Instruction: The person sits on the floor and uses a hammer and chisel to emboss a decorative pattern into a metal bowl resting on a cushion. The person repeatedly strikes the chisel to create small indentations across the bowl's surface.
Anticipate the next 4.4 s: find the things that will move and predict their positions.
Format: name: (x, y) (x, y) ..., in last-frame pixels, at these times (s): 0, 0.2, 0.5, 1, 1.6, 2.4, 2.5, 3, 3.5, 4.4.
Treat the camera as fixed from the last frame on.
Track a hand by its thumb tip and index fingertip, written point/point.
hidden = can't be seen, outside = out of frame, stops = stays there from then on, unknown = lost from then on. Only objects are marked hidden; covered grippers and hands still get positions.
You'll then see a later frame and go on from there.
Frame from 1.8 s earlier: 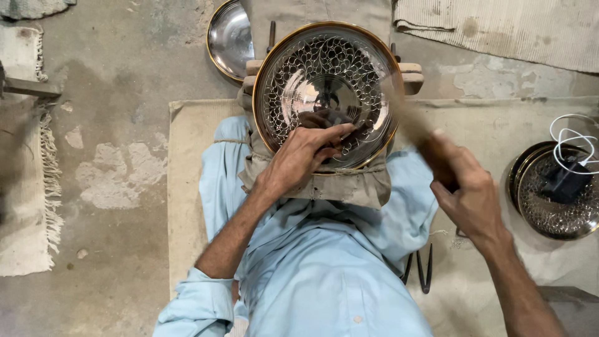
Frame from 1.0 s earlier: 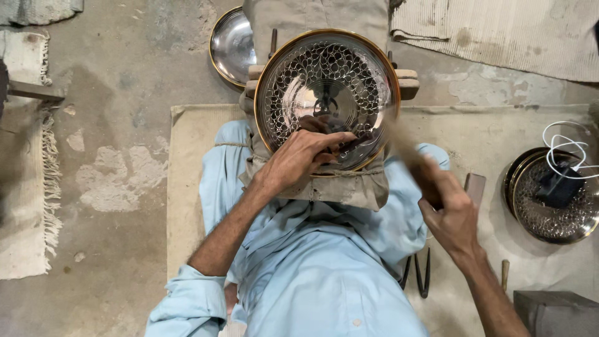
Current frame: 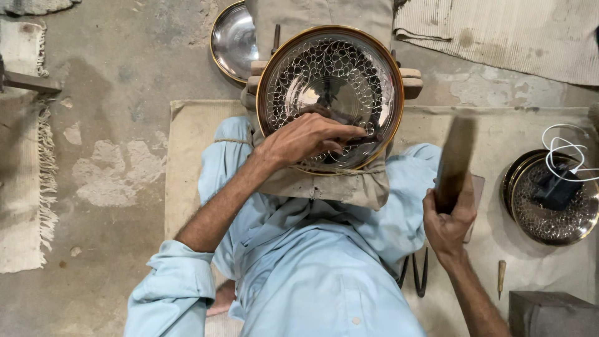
wooden mallet stick: (454, 168) (432, 170) (458, 142) (423, 92) (402, 79) (390, 73) (404, 78) (407, 64) (418, 81) (422, 127)
small dark metal chisel: (362, 140) (360, 141) (353, 133) (329, 119) (313, 118) (308, 120) (308, 119) (318, 118) (330, 117) (345, 124)
left hand: (342, 152)/(367, 133) (342, 153)/(367, 134) (336, 144)/(358, 118) (327, 138)/(326, 107) (323, 136)/(307, 110) (323, 134)/(304, 111) (324, 134)/(304, 111) (325, 136)/(310, 106) (332, 138)/(323, 108) (336, 145)/(342, 110)
right hand: (433, 191)/(467, 164) (434, 187)/(454, 160) (438, 169)/(474, 135) (443, 126)/(443, 77) (434, 114)/(410, 65) (416, 87)/(381, 50) (424, 95)/(384, 60) (443, 100)/(423, 43) (442, 117)/(431, 62) (447, 155)/(426, 112)

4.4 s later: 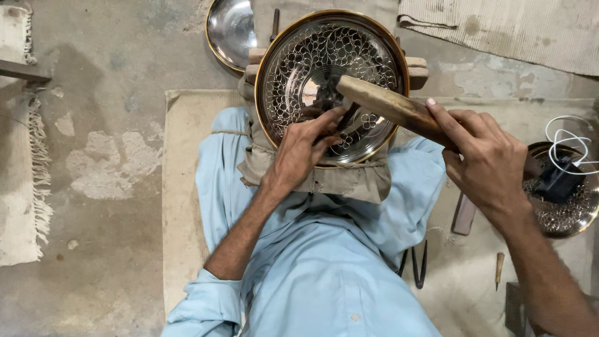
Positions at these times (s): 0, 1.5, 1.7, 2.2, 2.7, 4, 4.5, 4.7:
wooden mallet stick: (426, 122) (436, 162) (425, 162) (428, 142) (430, 86) (422, 76) (394, 77) (378, 70)
small dark metal chisel: (346, 119) (364, 129) (367, 135) (358, 123) (329, 108) (303, 120) (304, 116) (308, 114)
left hand: (337, 140)/(344, 104) (344, 139)/(371, 124) (341, 139)/(372, 126) (340, 134)/(364, 110) (331, 126)/(324, 94) (321, 125)/(302, 115) (320, 125)/(302, 109) (325, 124)/(310, 109)
right hand: (451, 151)/(431, 107) (441, 185)/(454, 151) (432, 185)/(440, 155) (443, 165)/(442, 126) (451, 122)/(443, 74) (431, 77)/(383, 60) (403, 82)/(358, 63) (404, 83)/(364, 52)

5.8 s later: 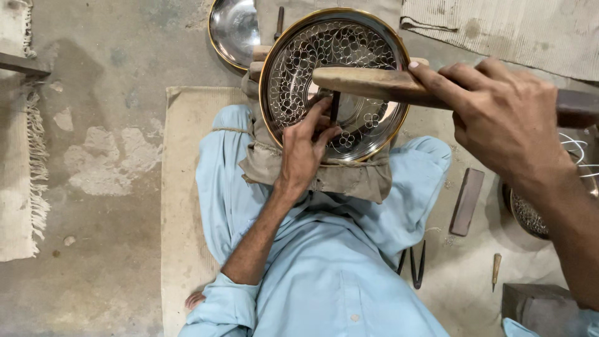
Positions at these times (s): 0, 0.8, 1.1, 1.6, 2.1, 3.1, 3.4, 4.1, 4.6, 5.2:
wooden mallet stick: (440, 92) (440, 71) (427, 95) (440, 95) (454, 123) (425, 146) (419, 158) (421, 121) (457, 56) (430, 83)
small dark metal chisel: (334, 109) (337, 109) (342, 108) (350, 114) (358, 125) (367, 127) (370, 131) (348, 108) (330, 103) (310, 110)
left hand: (336, 127)/(330, 97) (336, 129)/(333, 97) (335, 129)/(337, 97) (340, 136)/(346, 104) (342, 141)/(359, 111) (344, 136)/(374, 121) (345, 134)/(373, 124) (333, 128)/(348, 96) (331, 121)/(326, 90) (322, 120)/(301, 96)
right hand: (461, 98)/(423, 72) (449, 111)/(454, 55) (448, 127)/(438, 90) (447, 136)/(455, 79) (444, 159)/(467, 111) (420, 177)/(437, 156) (419, 181)/(432, 162) (448, 155)/(448, 116) (466, 101)/(483, 39) (442, 85)/(401, 67)

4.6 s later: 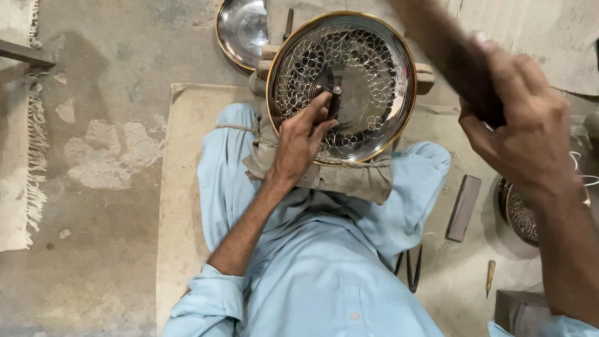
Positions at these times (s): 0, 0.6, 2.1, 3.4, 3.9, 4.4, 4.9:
wooden mallet stick: (459, 61) (432, 86) (392, 61) (437, 86) (448, 120) (424, 167) (416, 165)
small dark metal chisel: (333, 105) (313, 111) (314, 109) (330, 107) (344, 98) (368, 132) (368, 135)
left hand: (333, 122)/(329, 92) (325, 121)/(305, 97) (326, 120)/(312, 98) (333, 125)/(324, 96) (336, 119)/(344, 86) (343, 130)/(375, 127) (346, 130)/(375, 126)
right hand: (467, 106)/(485, 45) (444, 89)/(404, 70) (430, 86)/(397, 32) (445, 97)/(416, 64) (453, 159)/(469, 118) (405, 185)/(423, 175) (406, 189)/(422, 173)

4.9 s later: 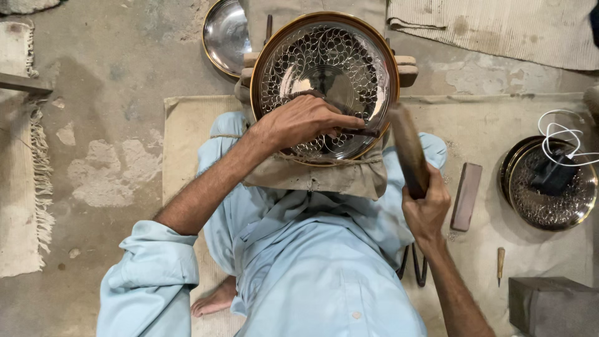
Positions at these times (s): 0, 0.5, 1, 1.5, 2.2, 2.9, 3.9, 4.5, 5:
wooden mallet stick: (413, 159) (411, 154) (412, 148) (410, 147) (413, 158) (404, 154) (397, 178) (417, 153) (415, 141)
small dark metal chisel: (359, 132) (356, 126) (355, 120) (343, 113) (355, 128) (349, 117) (359, 140) (348, 121) (339, 111)
left hand: (338, 129)/(366, 123) (334, 130)/(360, 119) (329, 124)/(353, 110) (328, 129)/(346, 102) (331, 132)/(359, 122) (327, 132)/(351, 107) (334, 129)/(363, 128) (328, 136)/(349, 110) (330, 132)/(342, 98)
right hand: (405, 184)/(419, 167) (405, 180)/(418, 158) (408, 179)/(420, 155) (414, 181)/(421, 153) (407, 181)/(421, 161) (411, 187)/(418, 158) (390, 196)/(404, 182) (410, 185)/(421, 164) (400, 174)/(422, 153)

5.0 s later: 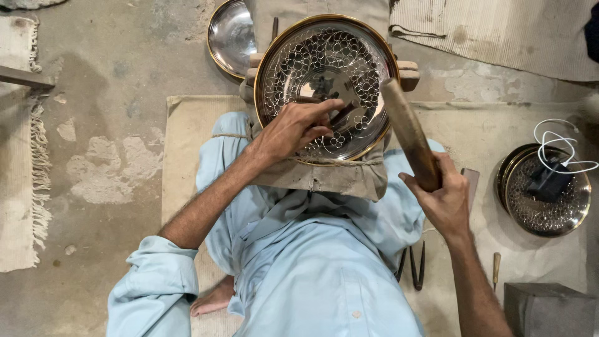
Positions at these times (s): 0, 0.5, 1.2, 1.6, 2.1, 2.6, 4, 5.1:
wooden mallet stick: (416, 145) (408, 151) (408, 167) (429, 158) (419, 163) (420, 151) (401, 88) (421, 147)
small dark metal chisel: (341, 114) (348, 124) (350, 127) (350, 127) (350, 127) (320, 112) (303, 114) (340, 133)
left hand: (331, 134)/(344, 101) (329, 139)/(353, 115) (331, 139)/(353, 117) (332, 139)/(355, 119) (330, 138)/(354, 118) (317, 137)/(317, 103) (313, 131)/(300, 103) (319, 149)/(345, 123)
right hand: (400, 177)/(422, 157) (416, 182)/(425, 151) (409, 200)/(424, 167) (421, 180)/(432, 161) (414, 183)/(428, 161) (416, 182)/(428, 149) (422, 104)/(400, 63) (413, 173)/(433, 136)

